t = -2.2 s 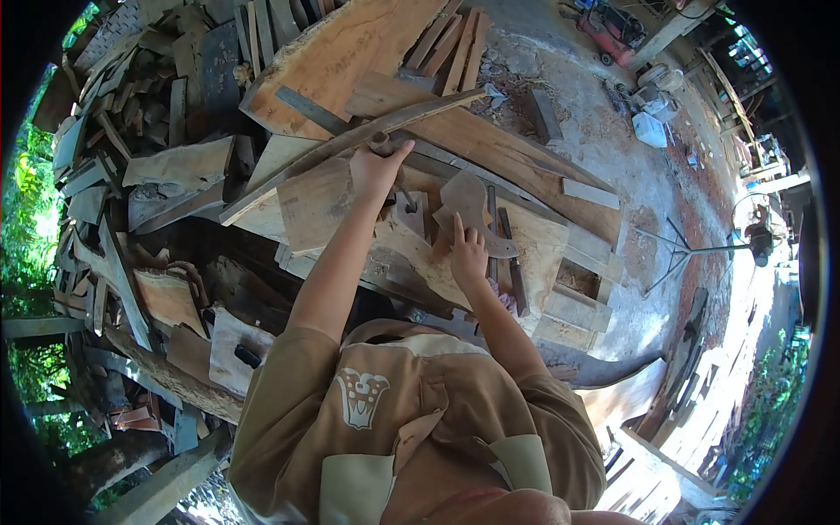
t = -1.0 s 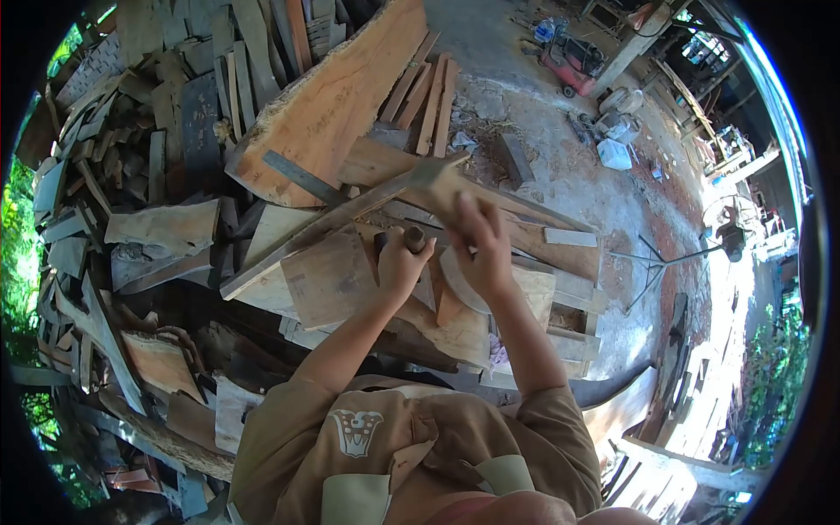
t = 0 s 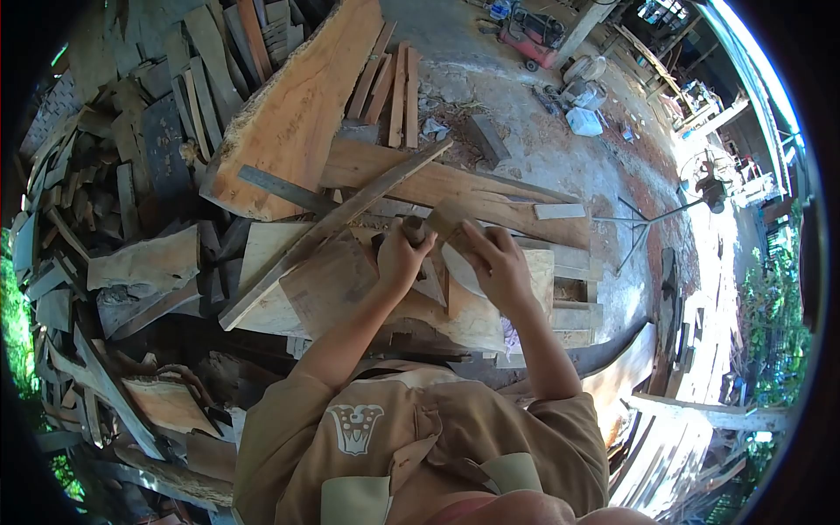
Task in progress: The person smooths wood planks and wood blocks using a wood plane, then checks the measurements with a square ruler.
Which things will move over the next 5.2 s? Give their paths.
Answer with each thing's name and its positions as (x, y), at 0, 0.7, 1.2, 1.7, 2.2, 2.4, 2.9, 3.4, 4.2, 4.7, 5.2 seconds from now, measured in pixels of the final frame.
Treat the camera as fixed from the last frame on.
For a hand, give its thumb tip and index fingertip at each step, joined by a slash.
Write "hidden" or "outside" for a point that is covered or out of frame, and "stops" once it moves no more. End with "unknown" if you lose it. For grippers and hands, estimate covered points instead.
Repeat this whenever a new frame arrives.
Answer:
wooden-handled chisel: (413, 232) (422, 207) (424, 213) (441, 208) (469, 203) (472, 200) (475, 204) (478, 191) (475, 184) (497, 182) (500, 184)
rectangular wooden striking block: (455, 227) (500, 259) (501, 257) (511, 245) (527, 193) (560, 146) (499, 174) (528, 223) (531, 225) (535, 219) (536, 218)
left hand: (436, 238)/(412, 231) (446, 206)/(435, 211) (446, 215)/(438, 214) (462, 209)/(452, 207) (490, 206)/(479, 205) (492, 205)/(482, 203) (492, 201)/(483, 199) (490, 198)/(485, 185) (496, 192)/(478, 177) (513, 192)/(503, 175) (515, 195)/(502, 181)
right hand: (473, 256)/(468, 224) (497, 282)/(505, 256) (499, 277)/(506, 253) (508, 267)/(515, 243) (531, 210)/(537, 188) (551, 177)/(571, 150) (519, 198)/(515, 173) (529, 237)/(535, 214) (529, 242)/(536, 219) (533, 237)/(540, 214) (533, 236)/(540, 213)

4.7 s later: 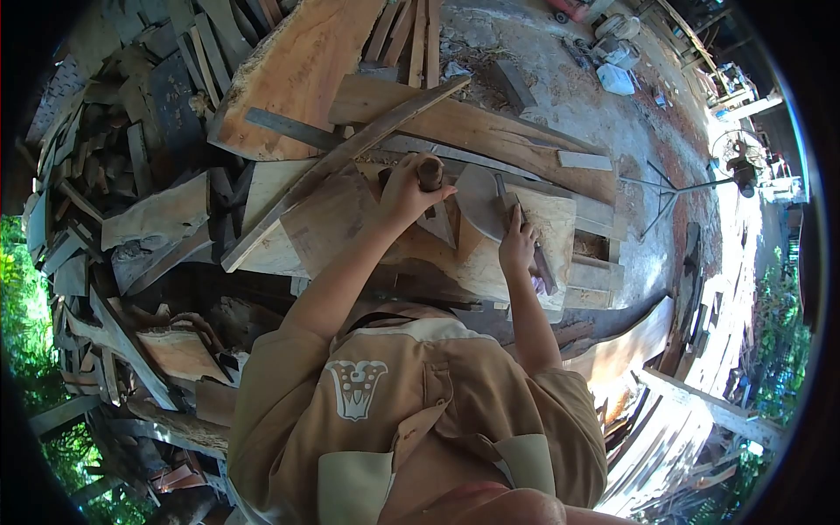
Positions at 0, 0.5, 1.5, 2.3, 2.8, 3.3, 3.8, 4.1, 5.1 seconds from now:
wooden-handled chisel: (429, 177) (435, 180) (462, 185) (463, 176) (442, 155) (462, 174) (472, 169) (472, 165) (466, 148)
rectangular wooden striking block: (512, 213) (513, 212) (480, 164) (515, 173) (528, 201) (528, 200) (528, 197) (552, 124) (552, 161)
left hand: (453, 191)/(437, 168) (458, 195)/(440, 175) (481, 190)/(466, 171) (476, 187)/(460, 170) (466, 166)/(455, 165) (480, 185)/(473, 180) (485, 181)/(475, 174) (489, 177)/(476, 167) (484, 164)/(471, 161)
right hand: (507, 235)/(519, 206) (508, 234)/(520, 205) (516, 189)/(516, 154) (518, 200)/(528, 169) (525, 224)/(535, 199) (526, 224)/(536, 199) (528, 217)/(538, 194) (558, 154)/(573, 127) (554, 189)/(561, 161)

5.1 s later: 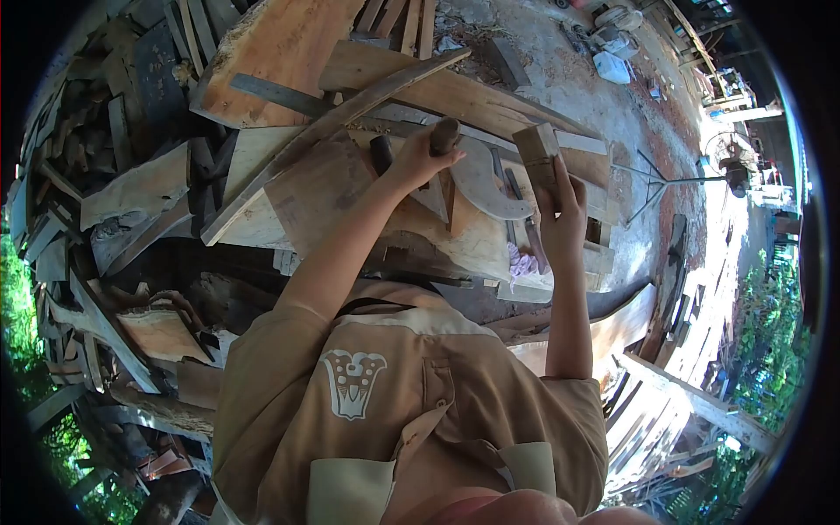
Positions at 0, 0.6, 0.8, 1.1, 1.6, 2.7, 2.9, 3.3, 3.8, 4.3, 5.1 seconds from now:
wooden-handled chisel: (442, 138) (438, 138) (434, 139) (446, 137) (464, 141) (465, 145) (459, 138) (451, 139) (401, 147) (342, 140) (396, 122)
rectangular wooden striking block: (541, 160) (504, 191) (504, 189) (505, 187) (504, 188) (545, 126) (502, 142) (515, 191) (522, 203) (542, 198) (569, 189)
left hand: (462, 157)/(447, 153) (466, 154)/(450, 150) (459, 154)/(448, 138) (455, 155)/(450, 132) (470, 157)/(463, 132) (472, 160)/(466, 135) (468, 156)/(461, 130) (463, 155)/(454, 135) (403, 147)/(400, 132) (313, 139)/(328, 138) (388, 122)/(375, 125)
right hand: (540, 192)/(552, 161) (500, 213)/(510, 188) (500, 213)/(510, 187) (500, 213)/(511, 186) (500, 213)/(513, 185) (546, 162)/(578, 135) (520, 180)/(530, 143) (516, 218)/(530, 192) (513, 218)/(532, 192) (549, 214)/(565, 199) (572, 207)/(584, 193)

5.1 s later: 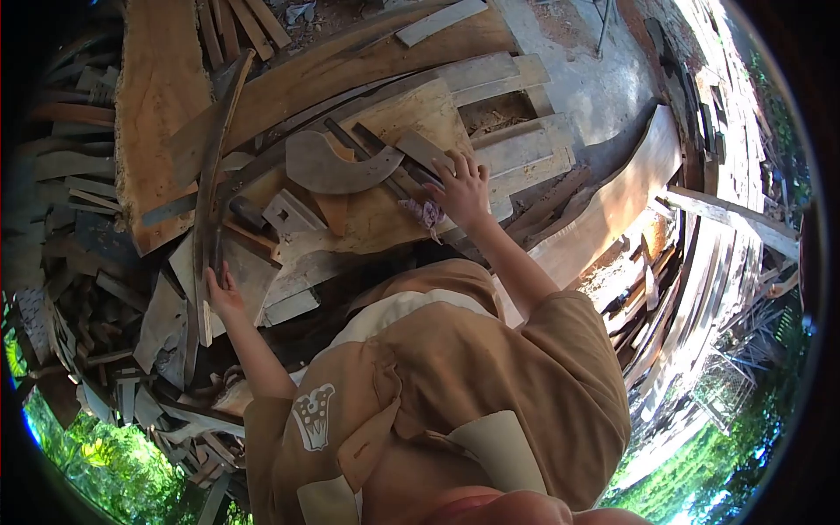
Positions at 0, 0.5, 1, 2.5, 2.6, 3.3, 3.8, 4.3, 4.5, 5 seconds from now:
wooden-handled chisel: (217, 252) (251, 230) (267, 188) (273, 143) stops
rectangular wooden striking block: (425, 154) (427, 132) (418, 77) stops
curved wooden handle piece: (332, 171) (332, 171) (332, 171) (332, 171) (332, 171) (332, 171) (332, 171) (332, 171) (331, 106) (299, 97)
dark curled sandpaper sheet: (247, 213) (247, 213) (247, 213) (247, 213) (274, 145) (298, 133) (401, 121) (498, 61) (491, 93) (475, 94)
left hand: (206, 270)/(209, 266) (242, 242)/(251, 235) (282, 208)/(275, 206) (259, 167)/(251, 167) (263, 153)/(252, 148) (281, 140)/(280, 133) (382, 119)/(374, 108) (393, 115)/(367, 102) (387, 115)/(364, 85) (297, 89)/(288, 84)
right hand: (430, 188)/(435, 158) (427, 176)/(423, 149) (416, 164)/(407, 143) (414, 133)/(402, 108) (407, 126)/(397, 100) (382, 133)/(376, 113) (404, 133)/(389, 121) (480, 49)/(473, 44) (479, 79)/(475, 75) (460, 81)/(455, 78)

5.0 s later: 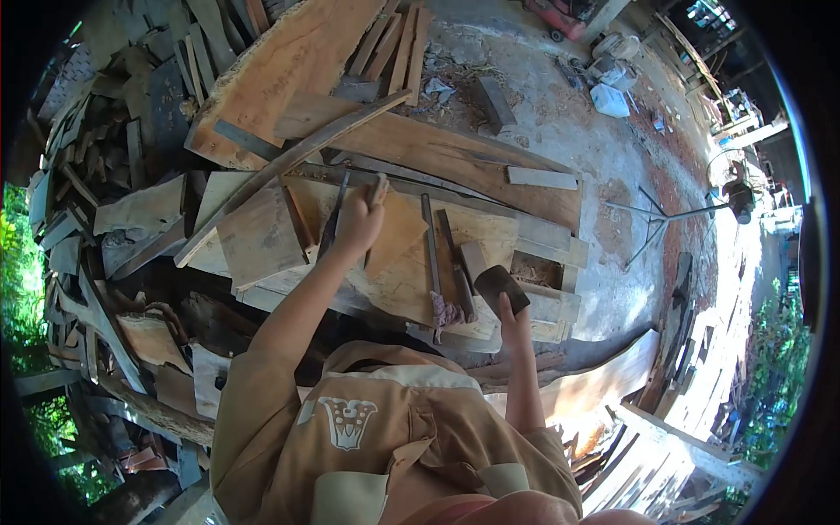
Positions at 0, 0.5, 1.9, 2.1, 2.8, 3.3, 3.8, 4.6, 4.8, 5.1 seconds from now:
curved wooden handle piece: (377, 197) (245, 227) (220, 191) (227, 190) (224, 177) (234, 170) (229, 173) (250, 160) (269, 173) (293, 185)
dark curled sandpaper sheet: (501, 291) (329, 212) (247, 159) (252, 159) (269, 153) (277, 146) (275, 145) (306, 169) (331, 154) (340, 155)
left hand: (386, 209)/(382, 197) (229, 207)/(234, 210) (246, 185)/(243, 191) (251, 182)/(248, 187) (247, 170)/(243, 171) (255, 169)/(249, 166) (240, 174)/(233, 171) (220, 151)/(226, 154) (216, 179)/(233, 169) (239, 189)/(255, 181)
right hand: (500, 295)/(497, 287) (344, 215)/(346, 209) (263, 172)/(266, 174) (264, 177)/(266, 177) (279, 163)/(280, 163) (284, 155)/(286, 158) (280, 159)/(288, 165) (312, 189)/(321, 196) (335, 170)/(341, 181) (344, 168)/(351, 178)

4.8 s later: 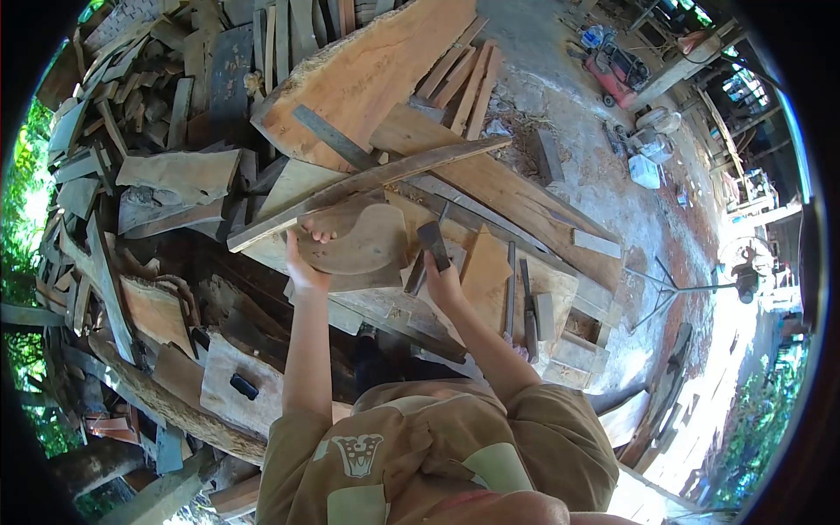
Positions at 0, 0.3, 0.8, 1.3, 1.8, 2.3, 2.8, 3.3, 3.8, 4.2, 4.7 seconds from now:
curved wooden handle piece: (361, 247) (379, 260) (376, 262) (386, 257) (386, 262) stops
dark curled sandpaper sheet: (433, 245) (439, 245) (451, 247) (450, 249) (450, 253) (423, 249) (422, 240) (419, 235) (417, 231) (414, 231) (419, 242)
left hand: (290, 230)/(312, 223) (311, 242)/(328, 236) (325, 244)/(314, 241) (376, 251)/(352, 228) (378, 301)/(364, 249) (387, 306)/(357, 266) stops
right hand: (425, 254)/(425, 262) (432, 251)/(432, 259) (443, 252)/(441, 258) (443, 254)/(441, 262) (443, 259)/(442, 266) (420, 260)/(421, 258) (404, 256)/(404, 237) unknown

